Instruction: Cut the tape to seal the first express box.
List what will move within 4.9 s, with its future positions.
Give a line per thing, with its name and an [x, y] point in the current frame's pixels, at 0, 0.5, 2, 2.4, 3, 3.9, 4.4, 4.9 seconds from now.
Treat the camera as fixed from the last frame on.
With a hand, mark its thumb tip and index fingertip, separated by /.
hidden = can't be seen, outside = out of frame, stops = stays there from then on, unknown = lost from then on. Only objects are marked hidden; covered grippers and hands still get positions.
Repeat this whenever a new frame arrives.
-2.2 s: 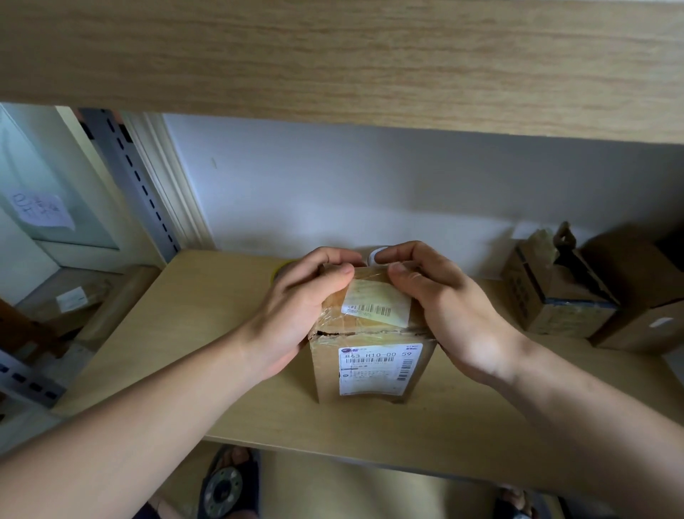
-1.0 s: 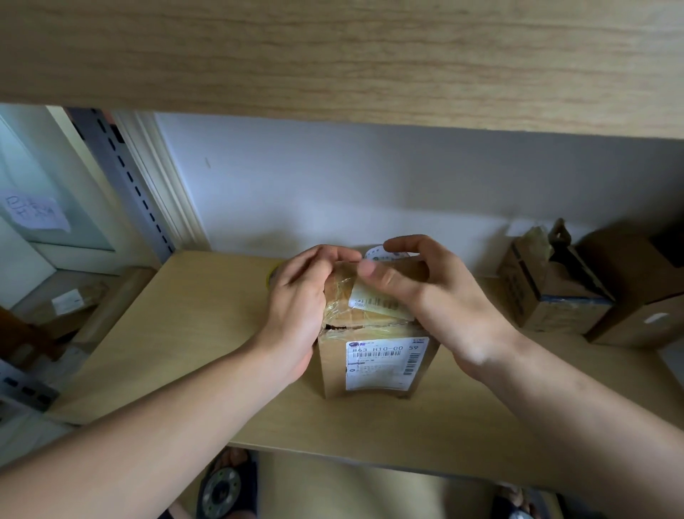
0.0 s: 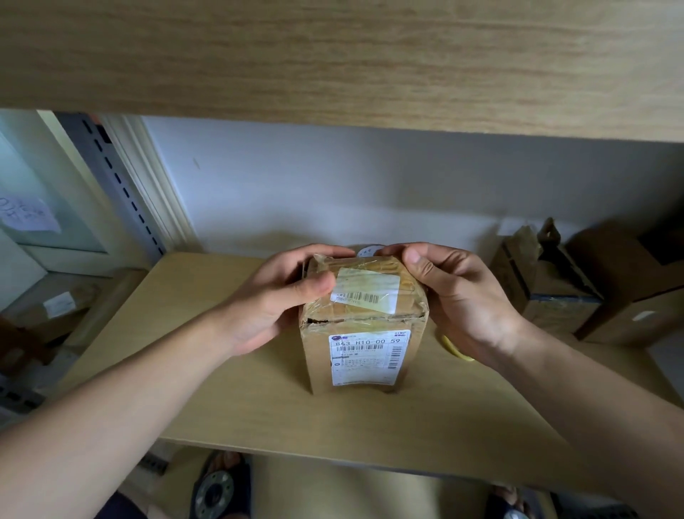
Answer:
small taped cardboard box with white shipping labels: [362, 323] [361, 324] [380, 355] [383, 359] [371, 360] [367, 359] stops
left hand: [344, 279]/[352, 259] [324, 267]/[347, 262] [362, 316]/[362, 299] [343, 293]/[346, 317] [326, 314]/[336, 321] [331, 322]/[335, 322] [328, 312]/[332, 323] [346, 317]/[354, 313]
right hand: [407, 250]/[382, 253] [400, 269]/[378, 261] [329, 384]/[336, 291] [325, 334]/[364, 317] [368, 410]/[352, 292] [338, 331]/[356, 302] [348, 311]/[354, 299] [345, 303]/[361, 307]

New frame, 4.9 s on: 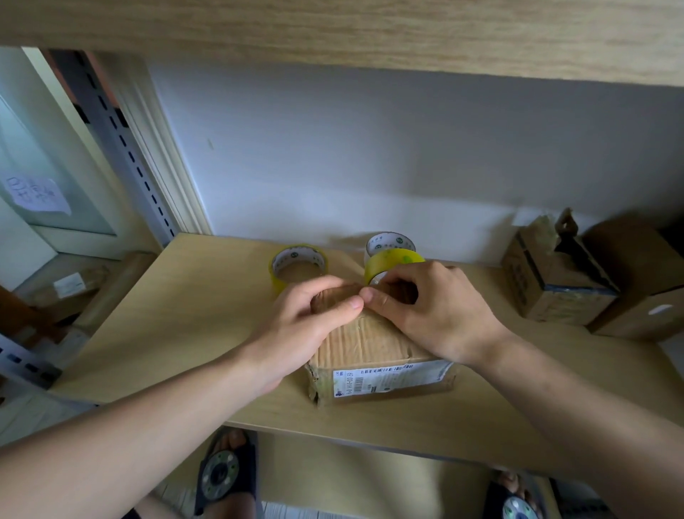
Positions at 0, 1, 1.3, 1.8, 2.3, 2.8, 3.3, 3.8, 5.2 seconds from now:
small taped cardboard box with white shipping labels: [378, 344] [380, 345] [382, 344] [373, 351] [344, 354] [316, 342] [317, 341] [331, 339] [347, 343]
left hand: [362, 300]/[368, 297] [342, 279]/[354, 298] [354, 301]/[370, 290] [333, 354]/[360, 302] [301, 367]/[338, 298] [298, 361]/[306, 299] [312, 358]/[308, 296] [323, 316]/[284, 244] [312, 275]/[309, 275]
right hand: [361, 286]/[375, 292] [344, 313]/[377, 303] [377, 311]/[374, 286] [381, 313]/[388, 271] [358, 324]/[370, 265] [320, 298]/[339, 254] [321, 295]/[355, 268] [331, 372]/[333, 268] [322, 298]/[353, 265]

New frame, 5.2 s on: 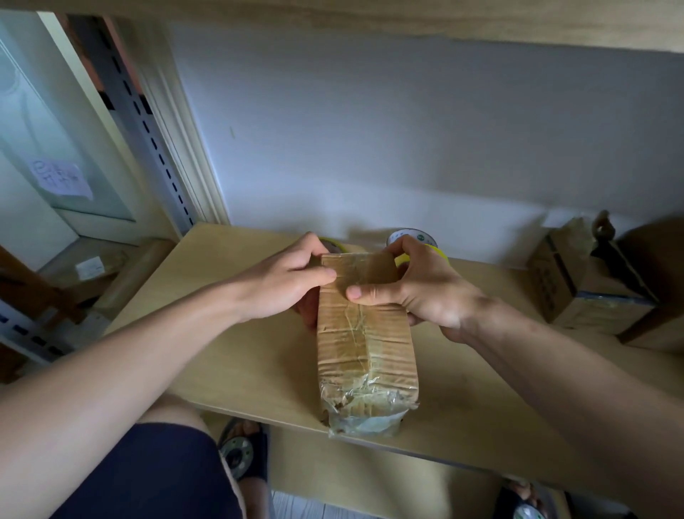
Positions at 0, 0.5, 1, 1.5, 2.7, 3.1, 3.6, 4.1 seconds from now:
small taped cardboard box with white shipping labels: [366, 341] [363, 345] [371, 351] [364, 352] [354, 355] [360, 352] [365, 343] [362, 342]
left hand: [332, 269]/[329, 270] [337, 277]/[325, 271] [349, 254]/[336, 269] [340, 250]/[332, 270] [359, 261]/[349, 267] [352, 263]/[356, 269] [343, 251]/[349, 259] [344, 249]/[348, 258]
right hand: [343, 295]/[374, 261] [348, 267]/[389, 267] [382, 238]/[409, 271] [349, 297]/[381, 265] [369, 259]/[381, 274] [358, 291]/[381, 257] [332, 386]/[359, 252] [329, 367]/[351, 268]

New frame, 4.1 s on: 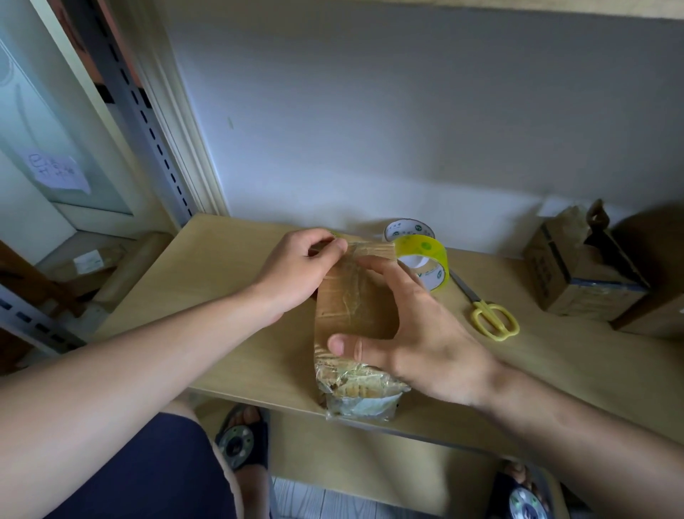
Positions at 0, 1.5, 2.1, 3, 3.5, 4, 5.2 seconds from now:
small taped cardboard box with white shipping labels: [359, 329] [363, 327] [361, 335] [369, 277] [363, 280] [372, 279] [381, 289]
left hand: [342, 238]/[346, 248] [366, 256]/[346, 254] [351, 236]/[339, 262] [356, 246]/[335, 175] [333, 215]/[338, 217] [360, 205]/[361, 222] [346, 200]/[361, 223]
right hand: [327, 351]/[348, 256] [352, 274]/[374, 255] [360, 238]/[387, 262] [374, 273]/[398, 167] [360, 243]/[379, 211] [386, 208]/[401, 216] [334, 182]/[390, 216]

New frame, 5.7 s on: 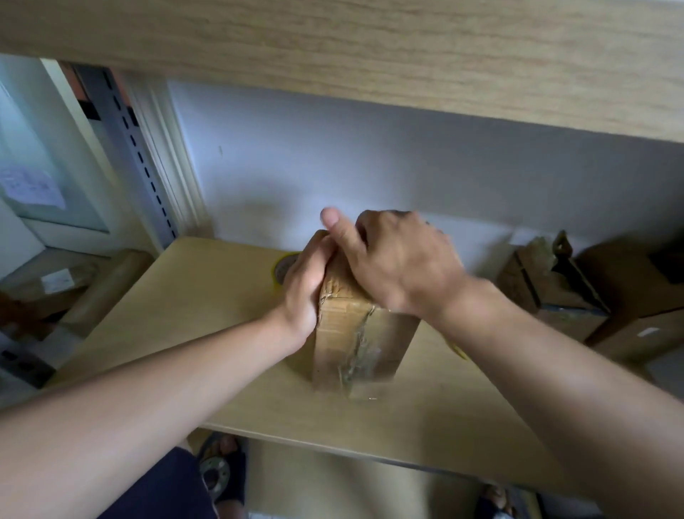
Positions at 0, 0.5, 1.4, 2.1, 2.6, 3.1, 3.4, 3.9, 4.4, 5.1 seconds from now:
small taped cardboard box with white shipping labels: [364, 315] [371, 320] [379, 324] [375, 314] [396, 362] [382, 346] [381, 351] [366, 342] [370, 355] [371, 368]
right hand: [327, 212]/[369, 253] [326, 199]/[356, 234] [355, 238]/[365, 256] [382, 241]/[385, 273] [408, 292]/[394, 296] [439, 304]/[390, 279] [412, 348]/[390, 312] [406, 338]/[394, 319] [377, 359]/[354, 296] [356, 352]/[354, 282]

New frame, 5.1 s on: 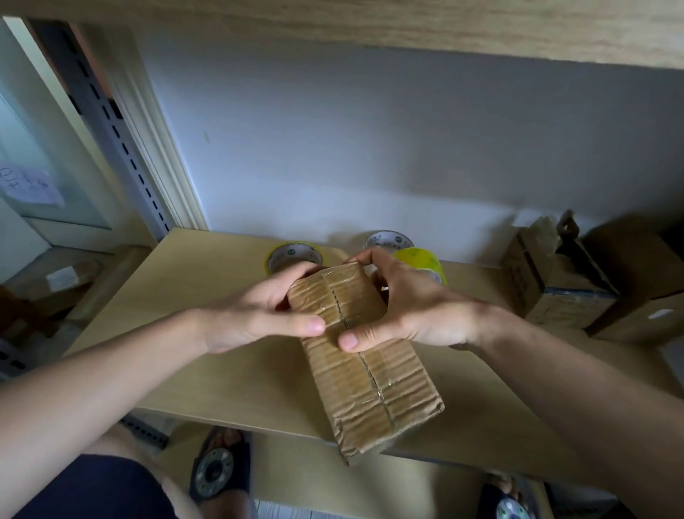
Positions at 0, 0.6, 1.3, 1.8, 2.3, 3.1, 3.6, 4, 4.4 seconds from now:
small taped cardboard box with white shipping labels: [363, 358] [362, 361] [368, 360] [369, 359] [349, 358] [356, 365] [358, 359] [343, 342] [345, 341]
left hand: [323, 334]/[337, 282] [353, 328]/[350, 290] [354, 275]/[363, 273] [348, 262]/[356, 269] [337, 259]/[340, 267] [354, 312]/[355, 288] [354, 283]/[350, 284] [331, 258]/[337, 264] [329, 247]/[330, 263]
right hand: [347, 343]/[346, 270] [330, 295]/[370, 277] [363, 242]/[380, 274] [342, 293]/[357, 272] [331, 280]/[348, 274] [353, 261]/[367, 280] [343, 359]/[356, 249] [351, 423]/[337, 253] [335, 364]/[346, 240]

